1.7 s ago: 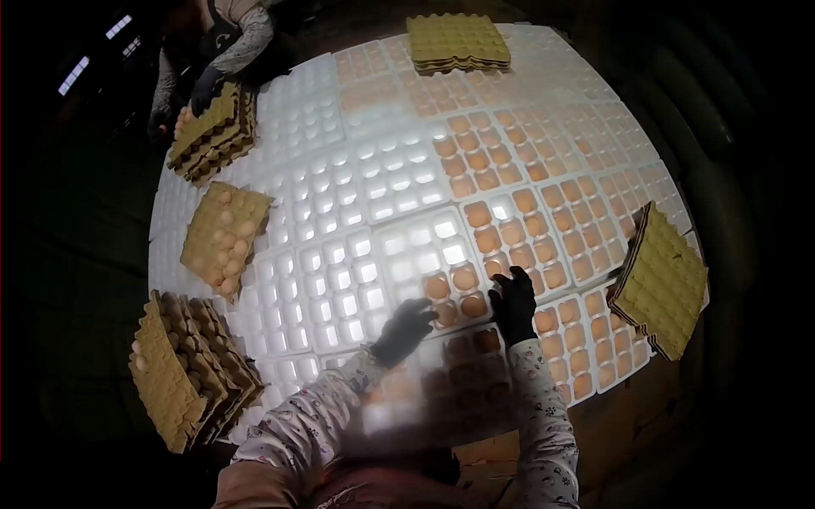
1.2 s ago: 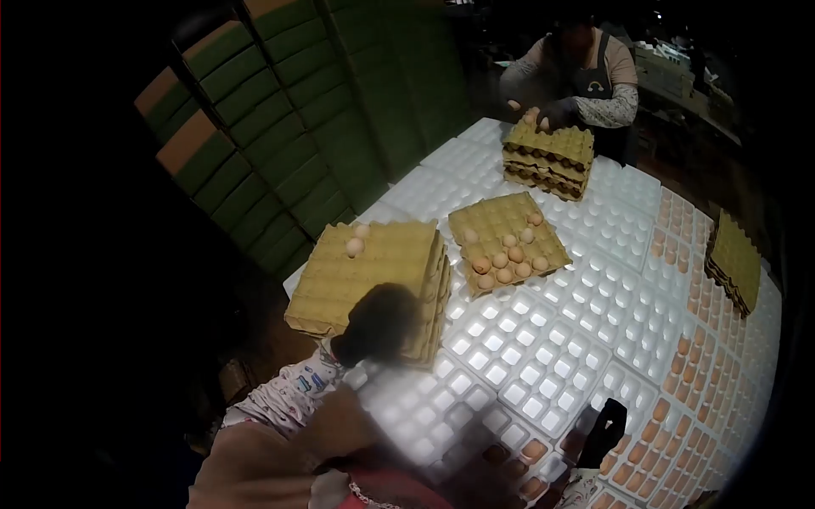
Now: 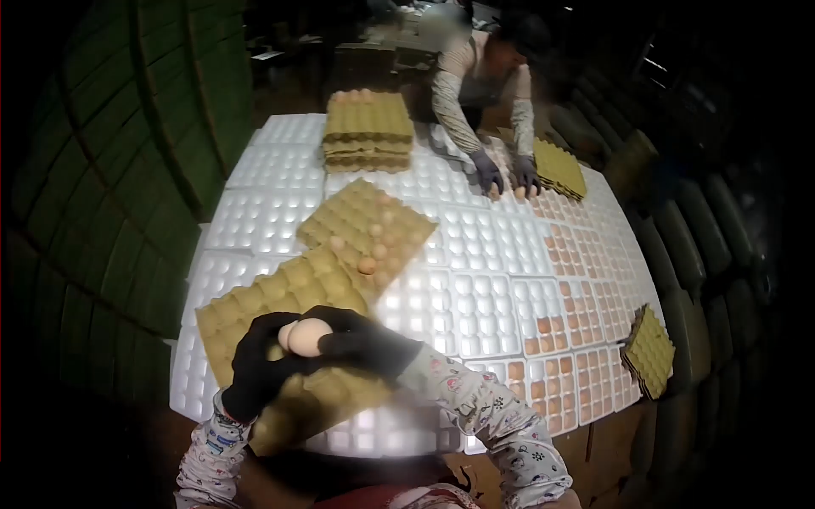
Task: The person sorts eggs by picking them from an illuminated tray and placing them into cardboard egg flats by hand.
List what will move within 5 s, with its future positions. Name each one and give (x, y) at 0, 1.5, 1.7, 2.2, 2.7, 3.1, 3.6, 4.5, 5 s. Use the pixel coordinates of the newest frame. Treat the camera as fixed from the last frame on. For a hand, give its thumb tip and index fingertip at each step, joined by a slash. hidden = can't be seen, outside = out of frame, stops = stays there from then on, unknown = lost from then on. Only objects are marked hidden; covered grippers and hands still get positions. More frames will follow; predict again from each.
yellow cardboard egg flat: (290, 333) (651, 327) (671, 339) (628, 364) stops
handful of eggs: hidden hidden hidden hidden hidden hidden (274, 443) (252, 414) (227, 387)
left hand: (316, 361)/(292, 320) (612, 348)/(615, 324) (605, 392)/(603, 375) (564, 413)/(563, 403) unknown
right hand: (320, 342)/(296, 329) (664, 369)/(666, 363) (680, 377)/(679, 381) (651, 403)/(649, 401) unknown

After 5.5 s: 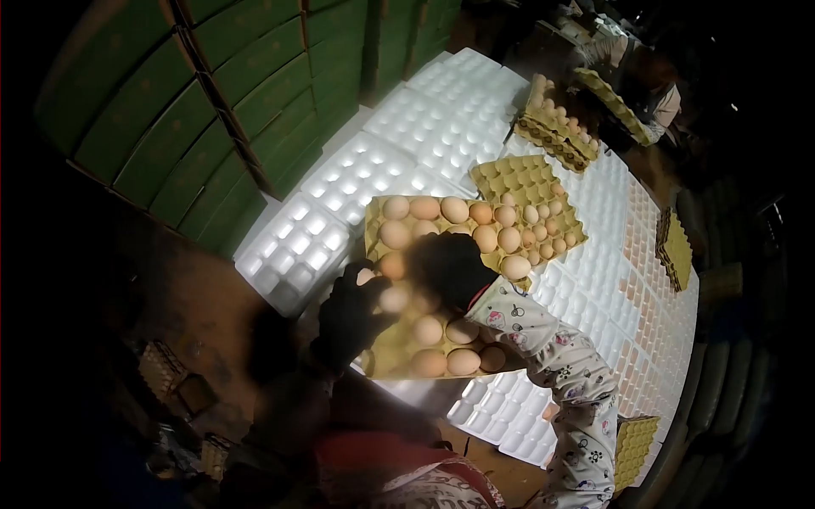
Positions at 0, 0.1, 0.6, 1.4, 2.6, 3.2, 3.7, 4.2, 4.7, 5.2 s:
handful of eggs: (379, 288) (376, 296) (378, 303) (605, 343) hidden hidden hidden hidden hidden hidden
handful of eggs: hidden hidden hidden hidden hidden hidden (439, 284) (416, 267) (394, 252) (587, 299)
handful of eggs: hidden hidden hidden hidden hidden hidden (540, 300) (546, 281) (530, 262) (623, 368)
left hand: (390, 316)/(387, 287) (390, 316)/(383, 288) (365, 290)/(398, 278) (615, 329)/(606, 343) (585, 228)/(573, 218) (464, 340)/(462, 322) (454, 304)/(454, 286) (464, 308)/(466, 285) (393, 281)/(399, 250) (600, 289)/(590, 292)
right hand: (419, 267)/(419, 265) (426, 269)/(423, 261) (431, 299)/(426, 287) (601, 369)/(608, 363) (613, 357)/(614, 353) (521, 339)/(525, 318) (526, 305)/(535, 294) (538, 283)/(542, 258) (530, 270)/(529, 250) (631, 362)/(624, 355)

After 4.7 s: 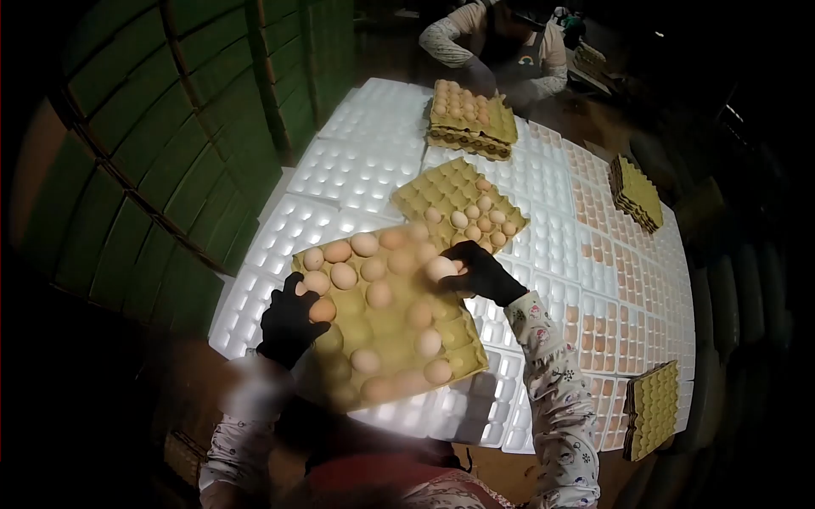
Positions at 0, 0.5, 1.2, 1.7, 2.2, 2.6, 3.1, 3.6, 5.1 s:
handful of eggs: (315, 300) (518, 287) hidden hidden hidden hidden hidden hidden hidden
handful of eggs: (446, 271) (604, 336) hidden hidden hidden hidden hidden hidden hidden
handful of eggs: hidden hidden hidden hidden hidden hidden (296, 291) (291, 274) (490, 266)
handful of eggs: hidden hidden hidden hidden hidden hidden (378, 267) (394, 242) (550, 325)
left hand: (323, 327)/(318, 298) (528, 273)/(525, 278) (603, 295)/(606, 282) (602, 285)/(604, 276) (404, 311)/(396, 288) (394, 308)/(385, 281) (307, 279)/(306, 280) (303, 282)/(303, 268) (503, 273)/(504, 256)
right hand: (446, 278)/(444, 259) (609, 327)/(601, 323) (611, 285)/(611, 273) (631, 312)/(632, 309) (540, 296)/(539, 283) (416, 319)/(402, 318) (384, 268)/(383, 267) (363, 272)/(361, 262) (556, 315)/(545, 311)

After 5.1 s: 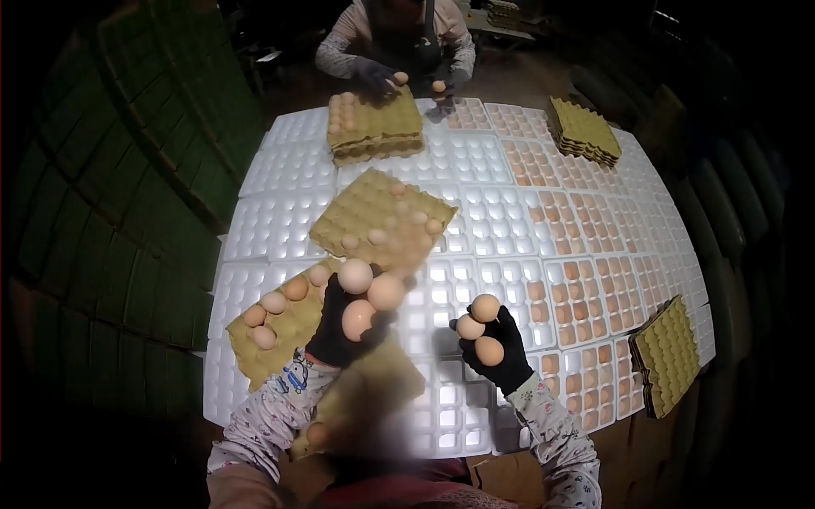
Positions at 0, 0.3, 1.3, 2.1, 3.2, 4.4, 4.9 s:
handful of eggs: (365, 295) (500, 268) hidden hidden hidden hidden hidden
handful of eggs: (481, 328) (551, 316) hidden hidden hidden hidden hidden
handful of eggs: hidden hidden hidden (269, 339) (244, 312) (425, 260) (506, 238)
handful of eggs: hidden hidden hidden (333, 296) (323, 290) (495, 278) (522, 240)
left hand: (380, 299)/(383, 278) (505, 256)/(507, 261) (482, 286)/(485, 272) (278, 355)/(267, 327) (251, 321)/(242, 306) (429, 242)/(440, 255) (501, 248)/(509, 232)
right hand: (485, 316)/(472, 313) (558, 309)/(544, 306) (538, 228)/(540, 222) (339, 309)/(333, 294) (332, 304)/(334, 286) (493, 273)/(486, 270) (532, 250)/(521, 236)

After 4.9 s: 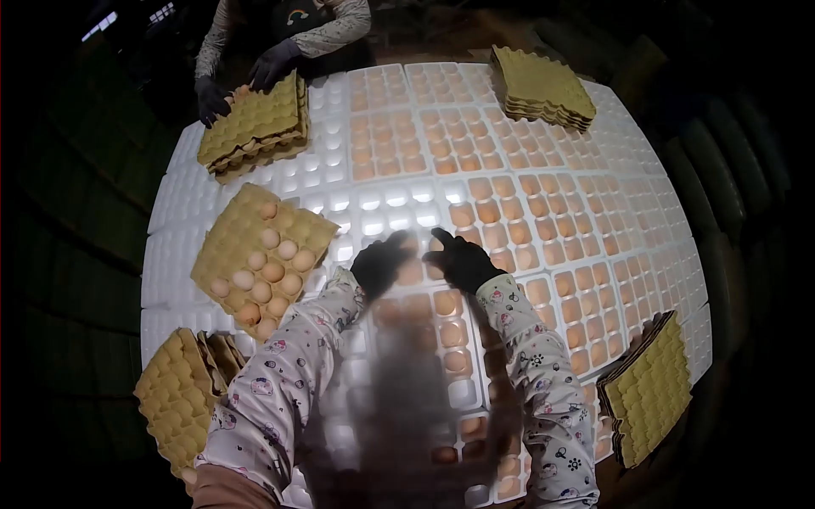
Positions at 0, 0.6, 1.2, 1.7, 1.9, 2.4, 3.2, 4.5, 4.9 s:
cardboard flat partly filled with eggs: (262, 258) (268, 262) (252, 248) (496, 237) (533, 256) (512, 262) (526, 261) stops
handful of eggs: hidden hidden hidden hidden hidden hidden (200, 465) outside (439, 504)
pale egg: hidden hidden hidden hidden hidden (215, 443) (234, 467) outside (468, 472)
left hand: (400, 275)/(411, 251) (214, 260)/(212, 259) (197, 260)/(209, 251) (286, 355)/(298, 324) (204, 398)/(212, 378) (205, 485)/(196, 473) (225, 487)/(207, 472) outside (446, 505)/(448, 492)
right hand: (449, 273)/(431, 254) (407, 290)/(403, 277) (293, 252)/(290, 247) (550, 291)/(537, 273) (567, 309)/(562, 294) (419, 368)/(418, 347) (222, 479)/(214, 468) outside (457, 494)/(462, 479)

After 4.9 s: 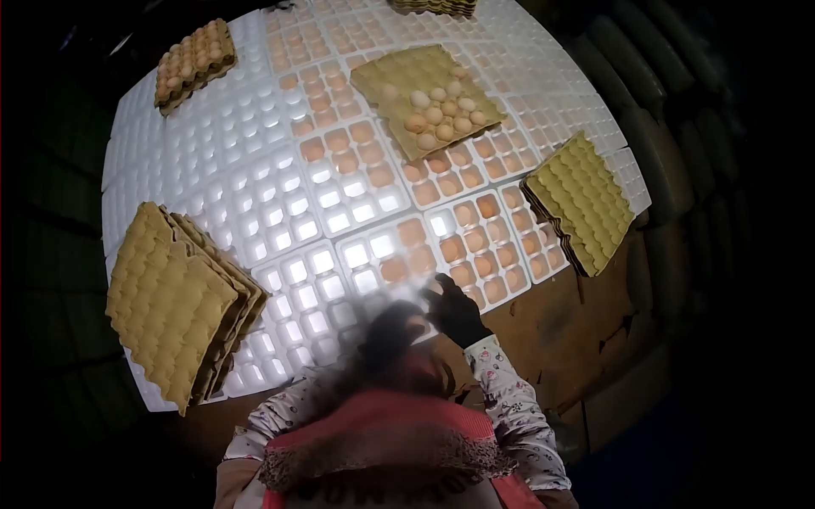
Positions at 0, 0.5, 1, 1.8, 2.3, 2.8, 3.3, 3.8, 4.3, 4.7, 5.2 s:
yellow cardboard egg flat: (166, 303) (159, 302) (146, 296) (591, 201) stops
handful of eggs: hidden hidden hidden hidden hidden (161, 376) (135, 363) (143, 371) (323, 324) hidden hidden
handful of eggs: hidden hidden hidden hidden hidden (148, 361) (107, 353) (112, 352) (302, 317) (260, 316) (260, 316)
left hand: (423, 328)/(419, 311) (234, 366)/(208, 363) (173, 395)/(154, 387) (200, 383)/(181, 369) (176, 392)/(180, 382) (171, 386)/(155, 371) (145, 362)/(130, 350) (152, 386)/(145, 362) (320, 333)/(324, 317) (276, 367)/(274, 352) (182, 382)/(170, 372)
right hand: (429, 312)/(427, 292) (398, 222)/(399, 213) (211, 278)/(222, 265) (469, 201)/(465, 189) (208, 315)/(211, 312) (218, 339)/(203, 322) (170, 319)/(161, 305) (191, 321)/(193, 298) (348, 317)/(336, 312) (303, 263)/(297, 252) (200, 366)/(188, 351)

